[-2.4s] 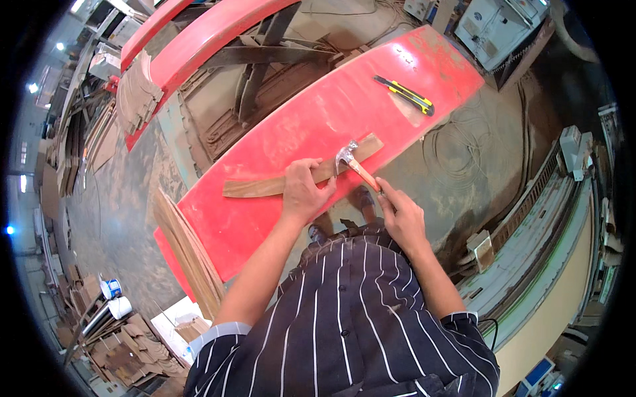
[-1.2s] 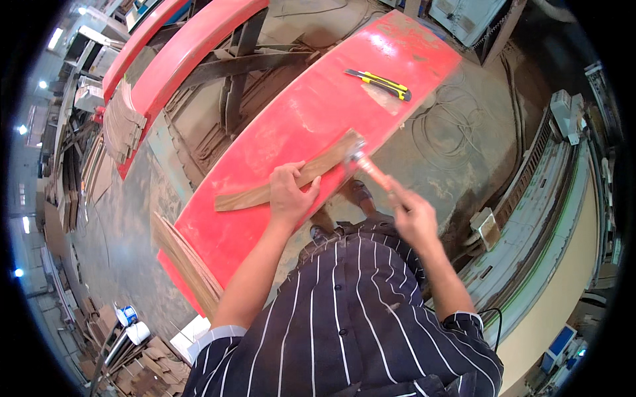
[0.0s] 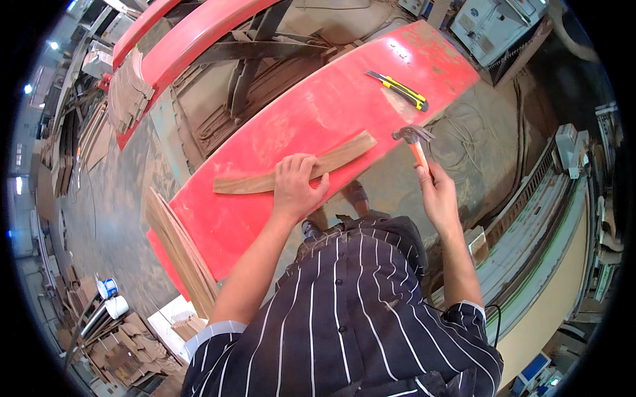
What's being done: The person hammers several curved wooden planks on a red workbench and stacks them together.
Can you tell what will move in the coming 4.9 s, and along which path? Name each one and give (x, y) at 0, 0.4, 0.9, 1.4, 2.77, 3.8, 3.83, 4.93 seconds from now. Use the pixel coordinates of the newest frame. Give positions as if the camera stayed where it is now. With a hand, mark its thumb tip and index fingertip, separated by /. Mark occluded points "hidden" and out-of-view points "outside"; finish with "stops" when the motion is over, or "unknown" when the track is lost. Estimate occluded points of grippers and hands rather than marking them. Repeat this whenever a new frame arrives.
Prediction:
claw hammer with orange handle: (419, 156) (401, 107) (361, 170) (368, 173) (418, 178) (413, 160) (413, 159) (418, 144)
curved wooden plank: (298, 174) (295, 173) (295, 173) (294, 174) (284, 175) (291, 142) (291, 141) (296, 167)
left hand: (323, 176)/(315, 163) (320, 174)/(311, 159) (319, 177)/(311, 158) (318, 178)/(311, 157) (293, 183)/(283, 164) (257, 155)/(283, 169) (258, 155)/(283, 171) (255, 187)/(253, 185)
right hand: (419, 169)/(417, 170) (411, 114)/(402, 113) (380, 184)/(368, 162) (388, 187)/(380, 167) (410, 189)/(404, 187) (401, 177)/(396, 174) (400, 177)/(395, 173) (406, 159)/(403, 156)

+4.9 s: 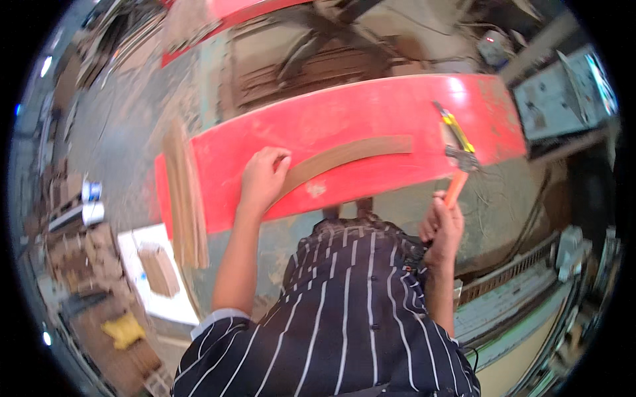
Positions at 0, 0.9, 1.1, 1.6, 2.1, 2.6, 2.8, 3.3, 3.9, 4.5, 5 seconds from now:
claw hammer with orange handle: (454, 190) (449, 160) (454, 149) (420, 138) (418, 150) stops
curved wooden plank: (333, 158) (329, 162) (321, 162) (289, 155) (225, 166) (196, 167) (208, 169) (208, 167) hidden hidden hidden
stack of curved wooden planks: (189, 197) (189, 197) (189, 197) (189, 197) (189, 197) (189, 197) (199, 188) (198, 185) (215, 157) (242, 179) (248, 176)
left hand: (286, 160)/(284, 157) (314, 181)/(300, 164) (310, 182)/(294, 168) (280, 215)/(282, 215) (258, 225)/(237, 204) (221, 219)/(195, 193) (219, 213)/(206, 195) (229, 229)/(218, 209) (286, 209)/(264, 184) (240, 199)/(190, 184) (226, 195)/(195, 176)
right hand: (439, 197)/(436, 194) (438, 168)/(440, 154) (446, 158)/(447, 144) (419, 133)/(425, 112) (254, 202)/(243, 159) (216, 193)/(215, 160) (219, 194)/(233, 166) (224, 204)/(225, 203) (228, 153)/(218, 124) (287, 178)/(251, 146) (338, 174)/(328, 136)

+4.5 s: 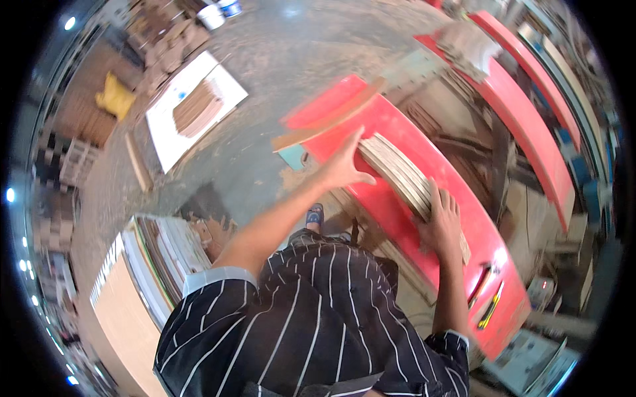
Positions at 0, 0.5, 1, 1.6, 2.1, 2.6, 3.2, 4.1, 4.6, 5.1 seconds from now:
stack of curved wooden planks: (412, 187) (413, 189) (423, 200) (420, 201) (422, 198) (420, 193) (458, 177) (522, 206) (531, 198) (509, 185)
left hand: (376, 183)/(360, 126) (370, 168)/(366, 126) (373, 146)/(372, 131) (373, 144)/(366, 127) (369, 145)/(363, 129) (365, 162)/(355, 149) (428, 182)/(436, 154) (396, 267)/(426, 242) (394, 266)/(419, 245) (397, 266)/(419, 242)
right hand: (417, 217)/(434, 178) (436, 253)/(463, 232) (466, 263)/(477, 252) (463, 259)/(472, 251) (464, 249)/(476, 242) (413, 222)/(443, 196) (443, 209)/(459, 196) (526, 247)/(500, 185) (518, 245)/(490, 180) (507, 225)/(476, 180)

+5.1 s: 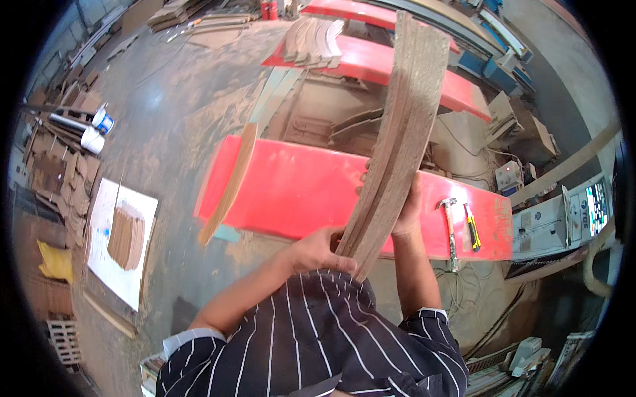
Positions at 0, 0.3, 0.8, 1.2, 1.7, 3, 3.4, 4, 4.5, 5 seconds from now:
stack of curved wooden planks: (399, 144) (388, 167) (386, 169) (387, 172) (389, 177) (377, 168) (384, 187) (411, 189) (390, 194) (386, 194)
curved wooden plank: hidden hidden hidden hidden hidden hidden hidden (316, 172) (310, 180) (318, 194)
curved wooden plank: hidden hidden hidden hidden hidden hidden hidden (299, 168) (297, 181) (309, 193)
curved wooden plank: hidden hidden hidden hidden hidden hidden hidden (286, 158) (285, 172) (301, 187)
left hand: (357, 270)/(364, 237) (353, 272)/(365, 239) (351, 272)/(367, 237) (373, 294)/(372, 231) (378, 293)/(376, 230) (354, 271)/(352, 227) (317, 272)/(339, 239) (301, 256)/(326, 231) (308, 259)/(322, 248) (316, 264)/(329, 256)
right hand: (422, 172)/(373, 157) (425, 168)/(375, 146) (432, 168)/(377, 132) (452, 168)/(398, 117) (462, 173)/(410, 114) (401, 173)/(369, 138) (399, 175)/(376, 139) (426, 179)/(402, 134) (382, 206)/(383, 197) (379, 204)/(392, 184)

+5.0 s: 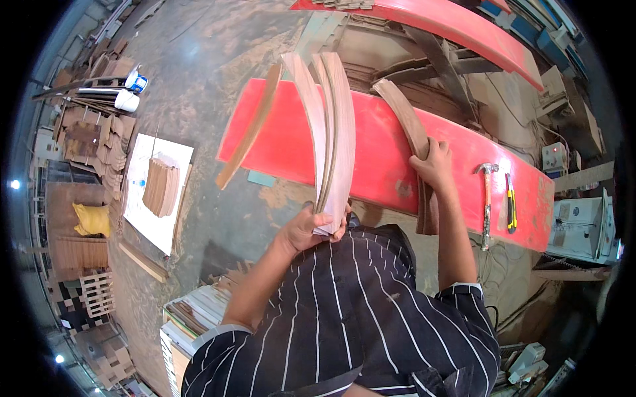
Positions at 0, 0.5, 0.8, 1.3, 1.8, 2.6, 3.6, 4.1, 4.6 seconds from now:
claw hammer with orange handle: (488, 201) (488, 201) (488, 193) (485, 198) (426, 222) (248, 213) (242, 191) (284, 171) (265, 169)
curved wooden plank: (343, 139) (345, 154) (346, 154) (349, 155) (349, 156) (368, 140) (374, 138) stops
curved wooden plank: (317, 129) (320, 144) (320, 142) (293, 143) stops
left hand: (329, 217)/(348, 208) (315, 208)/(330, 205) (298, 203)/(310, 202) (288, 199)/(289, 193) (320, 190)/(318, 170) (376, 139)/(382, 134) stops
right hand: (414, 157)/(430, 137) (489, 183)/(505, 174) (487, 213)/(498, 208) (490, 218)/(495, 216) (504, 244)/(503, 227) (431, 187)/(418, 209) (355, 162)/(360, 184) (283, 163)/(307, 179) (260, 180)/(287, 182)

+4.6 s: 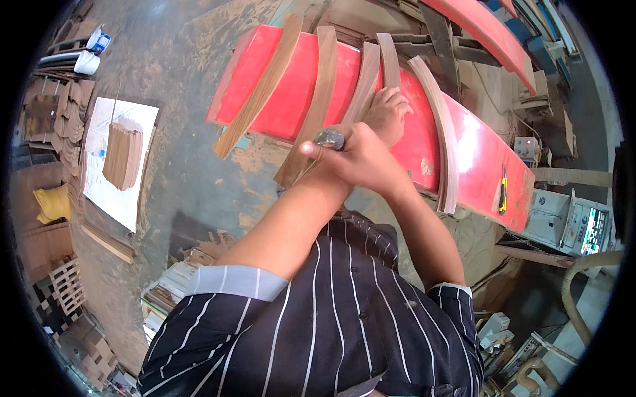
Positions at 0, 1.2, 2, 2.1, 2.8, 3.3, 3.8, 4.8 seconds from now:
claw hammer with orange handle: (331, 142) (335, 131) (372, 127) (376, 128) (381, 149) (394, 158) (408, 177) (487, 181)
curved wooden plank: (388, 107) (388, 108) (388, 106) (387, 106) (385, 106) (384, 107) (383, 107) (371, 105)
left hand: (402, 114)/(409, 112) (402, 114)/(407, 112) (400, 113)/(407, 110) (399, 113)/(407, 110) (399, 117)/(406, 113) (400, 116)/(406, 114) (400, 117)/(406, 113) (390, 129)/(394, 110)
right hand: (300, 152)/(326, 155) (305, 139)/(332, 150) (336, 119)/(358, 138) (341, 119)/(363, 138) (345, 144)/(365, 164) (355, 150)/(372, 173) (404, 167)/(410, 186) (471, 203)/(472, 189)

